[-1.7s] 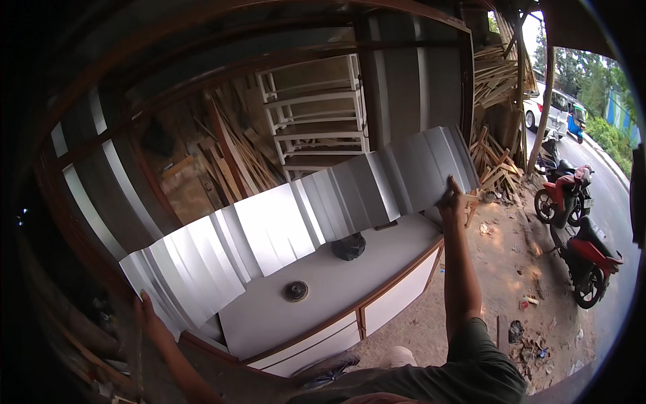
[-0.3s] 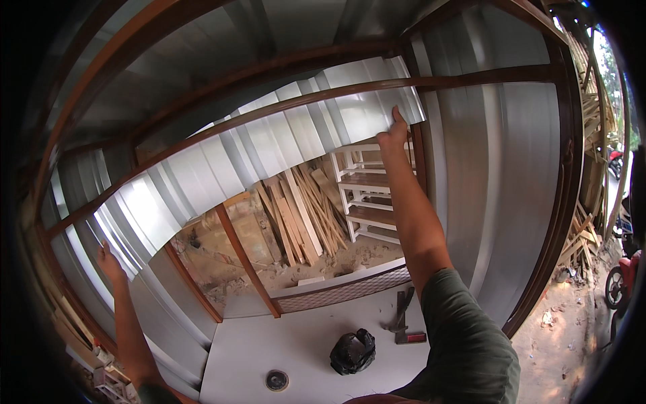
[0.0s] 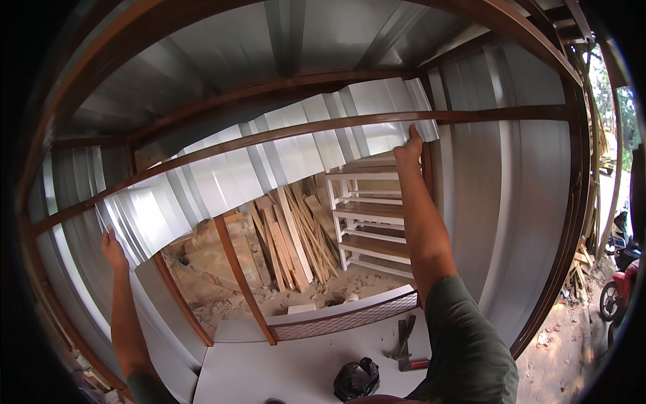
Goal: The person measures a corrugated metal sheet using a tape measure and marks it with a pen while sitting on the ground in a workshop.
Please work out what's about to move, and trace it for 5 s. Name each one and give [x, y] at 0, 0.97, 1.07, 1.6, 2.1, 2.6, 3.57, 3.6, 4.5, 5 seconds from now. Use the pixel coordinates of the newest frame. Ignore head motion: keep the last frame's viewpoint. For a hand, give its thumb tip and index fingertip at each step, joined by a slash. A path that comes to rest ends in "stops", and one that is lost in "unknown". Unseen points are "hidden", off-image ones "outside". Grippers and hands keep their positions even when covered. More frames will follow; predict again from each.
narrow corrugated metal sheet: [275, 151] [241, 126] [237, 128] [245, 124] [247, 125] [248, 123] [256, 126] [258, 119] [241, 129] [245, 124]
left hand: [109, 227]/[107, 228] [116, 168]/[117, 174] [111, 163]/[112, 170] [123, 151]/[123, 156] [128, 156]/[124, 158] [146, 162]/[143, 160] [209, 187]/[187, 166] [213, 187]/[189, 165] [192, 162]/[178, 149] [197, 161]/[184, 147]
right hand: [413, 122]/[408, 119] [422, 114]/[418, 108] [416, 117]/[413, 112] [408, 119]/[413, 111] [416, 114]/[416, 109] [417, 118]/[419, 115] [414, 130]/[418, 130] [421, 117]/[428, 114] [411, 124]/[409, 124] [409, 118]/[416, 134]

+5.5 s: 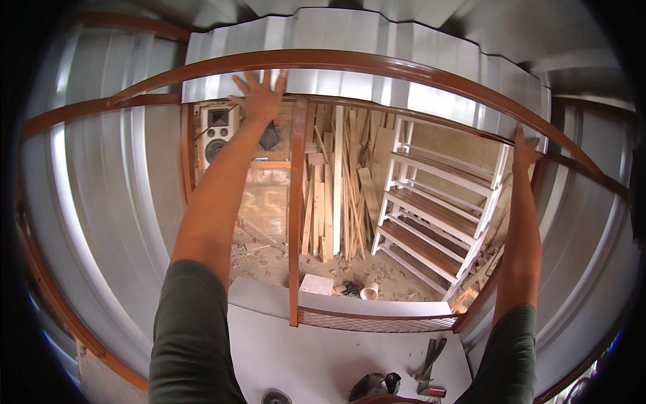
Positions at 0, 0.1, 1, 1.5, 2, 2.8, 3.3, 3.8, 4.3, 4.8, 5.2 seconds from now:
narrow corrugated metal sheet: [363, 58] [367, 59] [404, 57] [410, 61] [411, 63] [409, 62] [406, 61] [410, 60] [423, 65] [414, 64] [409, 66]
left hand: [287, 76]/[268, 62] [285, 75]/[267, 61] [240, 78]/[241, 59] [263, 78]/[256, 60] [265, 80]/[257, 60] [260, 80]/[251, 64] [268, 76]/[256, 58] [267, 77]/[257, 58] [259, 84]/[254, 64] [258, 81]/[247, 66] [262, 80]/[247, 63]
right hand: [518, 125]/[539, 141] [517, 126]/[542, 142] [505, 118]/[525, 113] [502, 134]/[525, 110] [505, 137]/[523, 113] [507, 138]/[525, 114] [506, 138]/[525, 113] [506, 139]/[525, 112] [503, 138]/[525, 111] [509, 140]/[526, 113] [511, 142]/[526, 115]

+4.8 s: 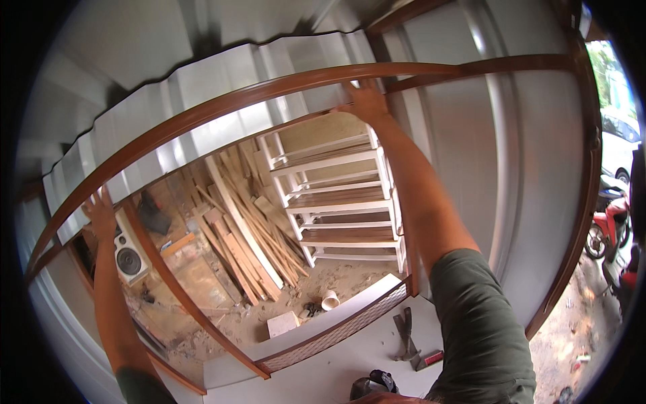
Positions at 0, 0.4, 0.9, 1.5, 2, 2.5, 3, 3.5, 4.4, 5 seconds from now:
narrow corrugated metal sheet: [207, 105] [201, 111] [167, 123] [164, 122] [162, 122] [163, 124] [167, 121] stops
left hand: [109, 195]/[95, 186] [109, 193]/[93, 185] [132, 206]/[102, 174] [125, 203]/[102, 171] [123, 201]/[103, 166] [126, 203]/[107, 166] [124, 201]/[111, 168] stops
right hand: [339, 110]/[343, 74] [341, 110]/[345, 75] [350, 106]/[353, 74] [351, 106]/[356, 76] [358, 101]/[355, 70] [356, 105]/[356, 73] stops

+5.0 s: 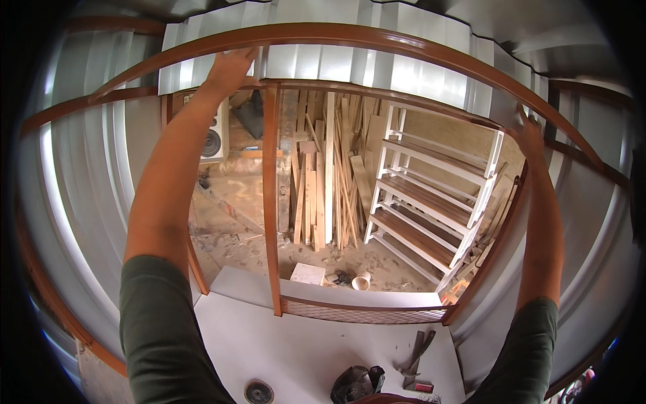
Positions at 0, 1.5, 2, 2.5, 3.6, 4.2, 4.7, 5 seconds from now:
narrow corrugated metal sheet: [348, 42] [349, 42] [349, 46] [315, 148] outside hidden hidden hidden
left hand: [254, 80]/[257, 44] [251, 82]/[273, 45] [234, 85]/[250, 57] [172, 212]/[171, 170] unknown
right hand: [505, 132]/[520, 104] [504, 129]/[519, 99] [530, 134]/[528, 104] [547, 179]/[551, 151] outside unknown

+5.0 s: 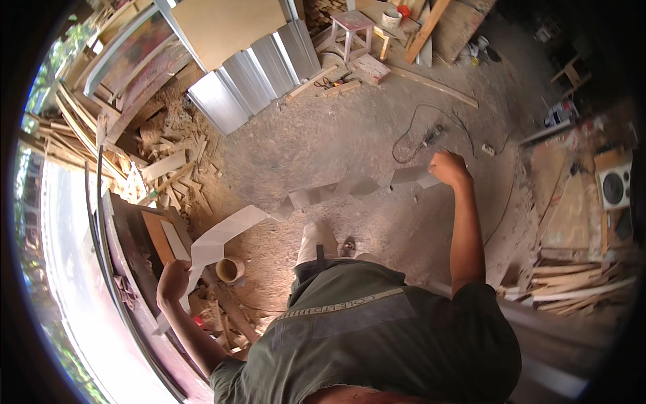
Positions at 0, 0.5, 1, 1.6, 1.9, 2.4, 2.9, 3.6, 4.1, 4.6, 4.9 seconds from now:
narrow corrugated metal sheet: [308, 196] [320, 101] [346, 69] [335, 69] [329, 91] [331, 110] [333, 122] stops
orange tape measure: [338, 83] [338, 83] [338, 83] [338, 83] [338, 83] hidden hidden [391, 73] [373, 110] [330, 201] [338, 240]
left hand: [191, 273]/[188, 271] [234, 154]/[236, 154] [275, 114]/[274, 113] [292, 107]/[288, 110] [288, 120]/[286, 121] [294, 135]/[290, 133] [309, 138]/[303, 130] [382, 135]/[393, 144] [368, 151]/[374, 160] [345, 212]/[341, 209] [345, 246]/[346, 247]
right hand: [433, 171]/[435, 170] [438, 103]/[444, 105] [428, 62]/[432, 60] [386, 49]/[390, 50] [373, 67]/[376, 68] [365, 86]/[368, 86] [338, 87]/[338, 82] [388, 72]/[393, 75] [351, 97]/[354, 90] [337, 192]/[327, 206] [347, 228]/[341, 249]

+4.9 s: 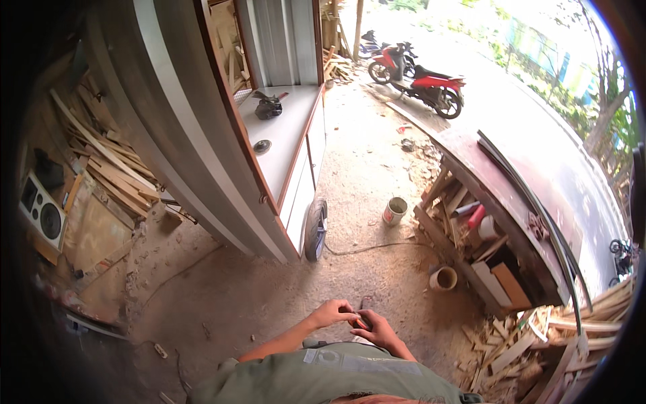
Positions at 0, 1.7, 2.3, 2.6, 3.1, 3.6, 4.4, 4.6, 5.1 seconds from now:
orange tape measure: [360, 321] [224, 43] [207, 43] [207, 42] [205, 43] [207, 42] [206, 42] [205, 43] [177, 70]
left hand: [355, 316]/[353, 314] [224, 147]/[222, 151] [225, 148]/[224, 155] [225, 149]/[223, 159] [224, 152]/[223, 161] [223, 150]/[222, 158] [223, 143]/[222, 146] [224, 145]/[222, 149] [226, 142]/[225, 140]
right hand: [352, 333]/[358, 313] [219, 48]/[220, 48] [204, 45]/[204, 44] [203, 43]/[204, 42] [201, 44]/[202, 44] [203, 42]/[204, 40] [202, 43]/[202, 42] [201, 44]/[201, 43] [170, 78]/[168, 76]

